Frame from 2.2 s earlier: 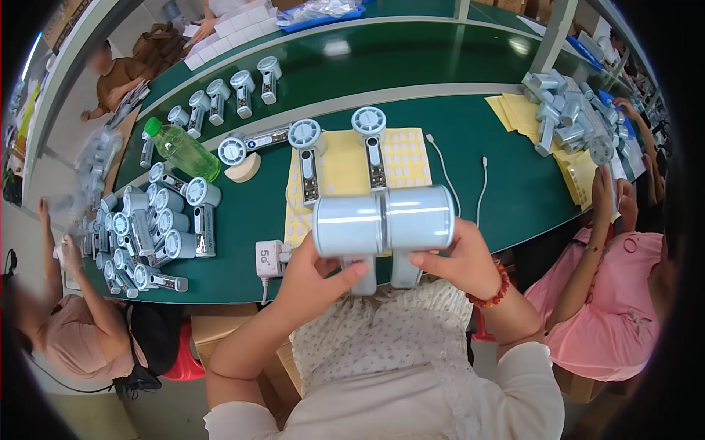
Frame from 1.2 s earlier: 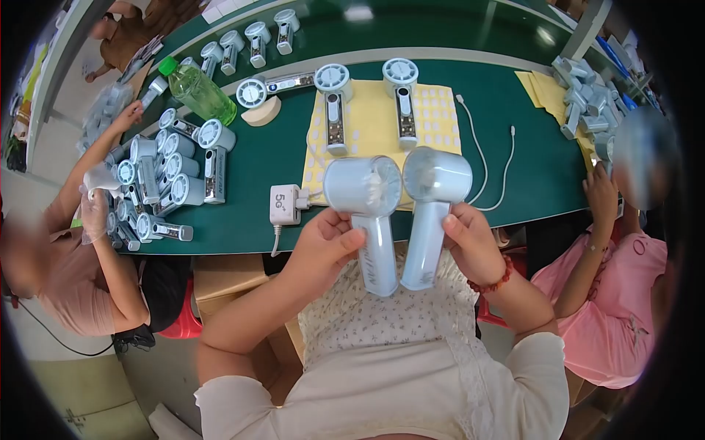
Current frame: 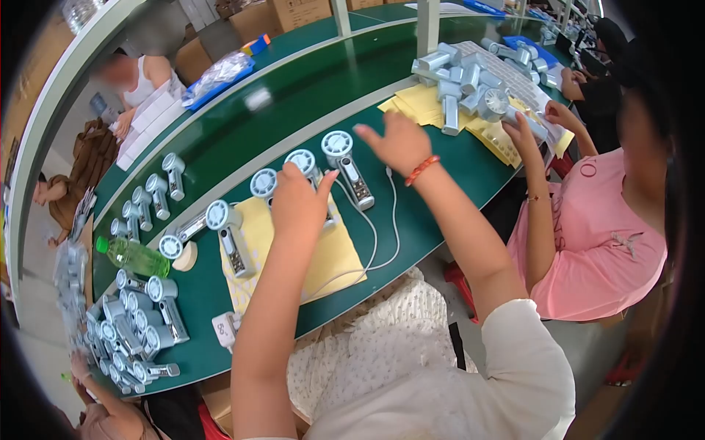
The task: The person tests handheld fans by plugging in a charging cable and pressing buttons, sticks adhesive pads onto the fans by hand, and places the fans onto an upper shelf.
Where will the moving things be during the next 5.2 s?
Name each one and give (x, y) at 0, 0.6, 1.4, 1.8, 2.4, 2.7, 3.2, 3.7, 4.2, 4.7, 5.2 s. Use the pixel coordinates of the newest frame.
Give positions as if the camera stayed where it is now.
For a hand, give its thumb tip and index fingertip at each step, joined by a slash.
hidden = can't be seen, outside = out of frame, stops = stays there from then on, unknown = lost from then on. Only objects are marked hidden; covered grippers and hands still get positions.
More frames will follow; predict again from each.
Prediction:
light blue handheld fan: (449, 107) (402, 114) (272, 209) (276, 241) (274, 297) (276, 355) (288, 395) (273, 337) (355, 174) (367, 145) (366, 143)
light blue handheld fan: hidden hidden (435, 74) (434, 98) (332, 257) (346, 300) (361, 345) (338, 292) (434, 155) (397, 144) (395, 146)
left hand: (332, 176)/(294, 173) (374, 171)/(379, 174) (289, 225)/(284, 211) (277, 244)/(288, 233) (270, 311)/(278, 292) (285, 362)/(253, 336) (288, 400)/(297, 413) (258, 354)/(286, 326) (369, 187)/(334, 182) (388, 152)/(364, 140) (224, 241)/(214, 230)
right hand: (363, 131)/(392, 125) (415, 140)/(425, 114) (422, 57)/(444, 55) (423, 97)/(409, 97) (304, 287)/(299, 271) (314, 336)/(283, 317) (341, 368)/(319, 363) (322, 319)/(300, 313) (429, 164)/(446, 161) (390, 142)/(406, 139) (380, 151)/(380, 133)

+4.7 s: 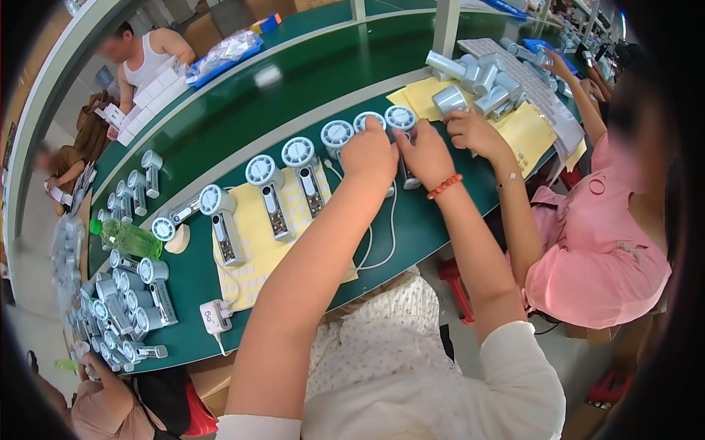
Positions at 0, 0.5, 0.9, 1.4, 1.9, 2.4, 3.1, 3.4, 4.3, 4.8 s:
light blue handheld fan: (269, 192) (269, 192) (271, 193) (266, 192) (256, 195) (226, 201) stops
left hand: (394, 147)/(369, 132) (215, 230)/(205, 218) (216, 199)/(198, 195) (208, 206)/(204, 191) (211, 202)/(204, 195) (201, 211)/(187, 199) (189, 260)/(175, 244) (188, 261)/(175, 245) (202, 258)/(194, 237) (336, 217)/(312, 183)
right hand: (397, 137)/(414, 134) (385, 147)/(387, 128) (261, 179)/(257, 154) (255, 178)/(264, 158) (260, 177)/(265, 157) (239, 167)/(242, 147) (192, 213)/(184, 207) (188, 214)/(173, 209) (300, 155)/(292, 135) (299, 157)/(280, 144)

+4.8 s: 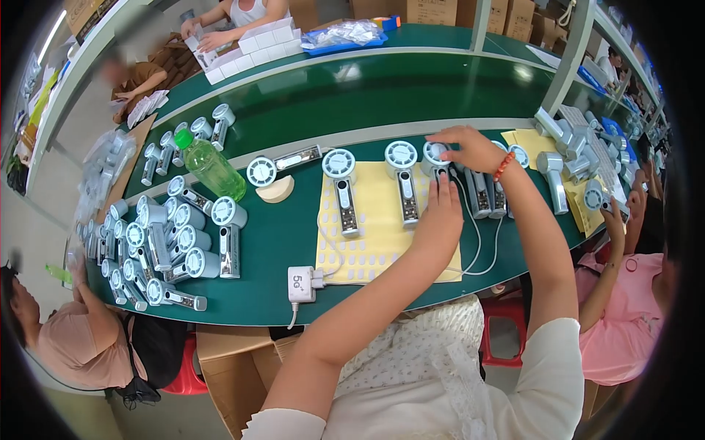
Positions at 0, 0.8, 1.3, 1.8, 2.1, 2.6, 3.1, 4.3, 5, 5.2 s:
left hand: (456, 220)/(449, 184) (456, 218)/(450, 186) (454, 218)/(449, 185) (453, 216)/(448, 185) (457, 217)/(447, 183) (447, 224)/(422, 192) (486, 236)/(490, 198) (482, 221)/(487, 198) (491, 221)/(503, 199) (491, 221)/(503, 198)
right hand: (443, 157)/(430, 138) (438, 155)/(425, 143) (431, 152)/(424, 145) (437, 153)/(424, 140) (412, 152)/(407, 129) (404, 159)/(396, 139) (478, 157)/(463, 137) (468, 152)/(461, 140) (496, 159)/(488, 138) (499, 160)/(488, 140)

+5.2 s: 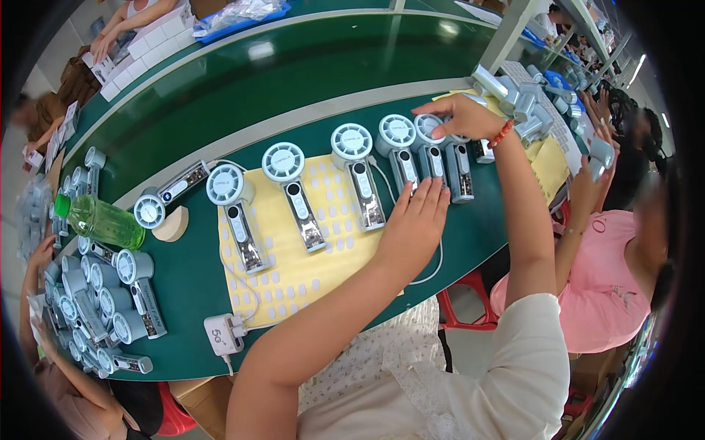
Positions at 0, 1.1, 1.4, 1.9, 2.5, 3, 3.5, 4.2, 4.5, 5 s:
light blue handheld fan: (460, 163) (462, 152) (465, 154) (460, 149) stops
left hand: (432, 219)/(444, 190) (463, 252)/(473, 209) (463, 252)/(472, 206) (475, 216)/(475, 189) unknown
right hand: (435, 138)/(417, 114) (455, 126)/(452, 112) (459, 126)/(454, 114) (456, 129)/(454, 118) (461, 116)/(459, 119) (462, 119)/(457, 120) (462, 118)/(459, 119) outside outside (415, 264)/(427, 248)

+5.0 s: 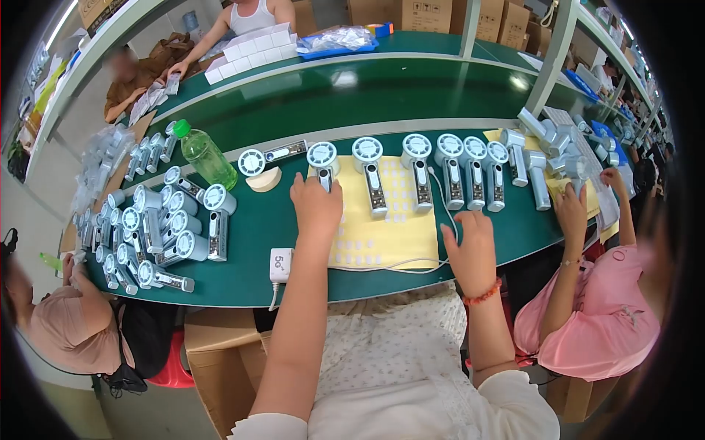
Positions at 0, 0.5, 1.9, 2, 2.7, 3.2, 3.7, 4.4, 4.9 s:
light blue handheld fan: (324, 174) (328, 204) (338, 206) (335, 206) (345, 204) (343, 206) (268, 177) (372, 227) (350, 164)
white charging cable: (441, 263) (444, 260) (396, 258) (396, 258) (406, 282) (396, 275) stops
left hand: (336, 186)/(312, 180) (356, 219)/(336, 194) (325, 206)/(349, 198) (325, 207)/(346, 197) (346, 233)/(362, 205) (346, 224)/(360, 188) (296, 189)/(287, 175) (391, 274)/(372, 238) (364, 213)/(347, 179)
right hand: (450, 232)/(459, 218) (463, 229)/(462, 211) (389, 266)/(377, 293) (387, 268)/(375, 295) (374, 282)/(363, 304) (374, 282)/(361, 294) (418, 216)/(411, 204) (381, 237)/(375, 188) (424, 209)/(431, 175)

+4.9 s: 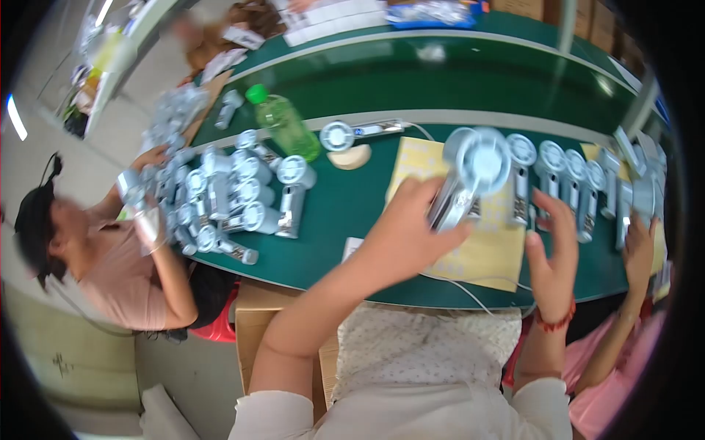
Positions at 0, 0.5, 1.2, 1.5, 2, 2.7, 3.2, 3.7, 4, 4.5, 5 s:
light blue handheld fan: (468, 179) (405, 62) (380, 81) stops
light blue handheld fan: (459, 147) (459, 147) (459, 147) (459, 147) (465, 167) (470, 216) (432, 210) (443, 199) (449, 208) (461, 213) (458, 175)
white charging cable: (471, 296) (471, 296) (471, 296) (490, 308) (493, 319) (443, 359) (441, 364) (434, 371) (436, 368) (439, 367) (451, 350)
left hand: (464, 230)/(451, 183) (420, 76)/(405, 78) (445, 94)/(419, 85) (484, 175)/(448, 178) (485, 169)/(460, 165) (488, 227)/(491, 199) (424, 185)/(445, 182) (432, 190)/(452, 180) (436, 228)/(452, 192) (439, 245)/(456, 209) (477, 196)/(458, 170)
right hand: (525, 237)/(541, 199) (542, 249)/(554, 236) (536, 246)/(540, 235) (539, 249)/(539, 235) (542, 255)/(540, 241) (482, 275)/(492, 236) (497, 261)/(478, 277) (484, 266)/(462, 288) (469, 279)/(447, 300) (461, 283)/(436, 300) (469, 254)/(457, 255)

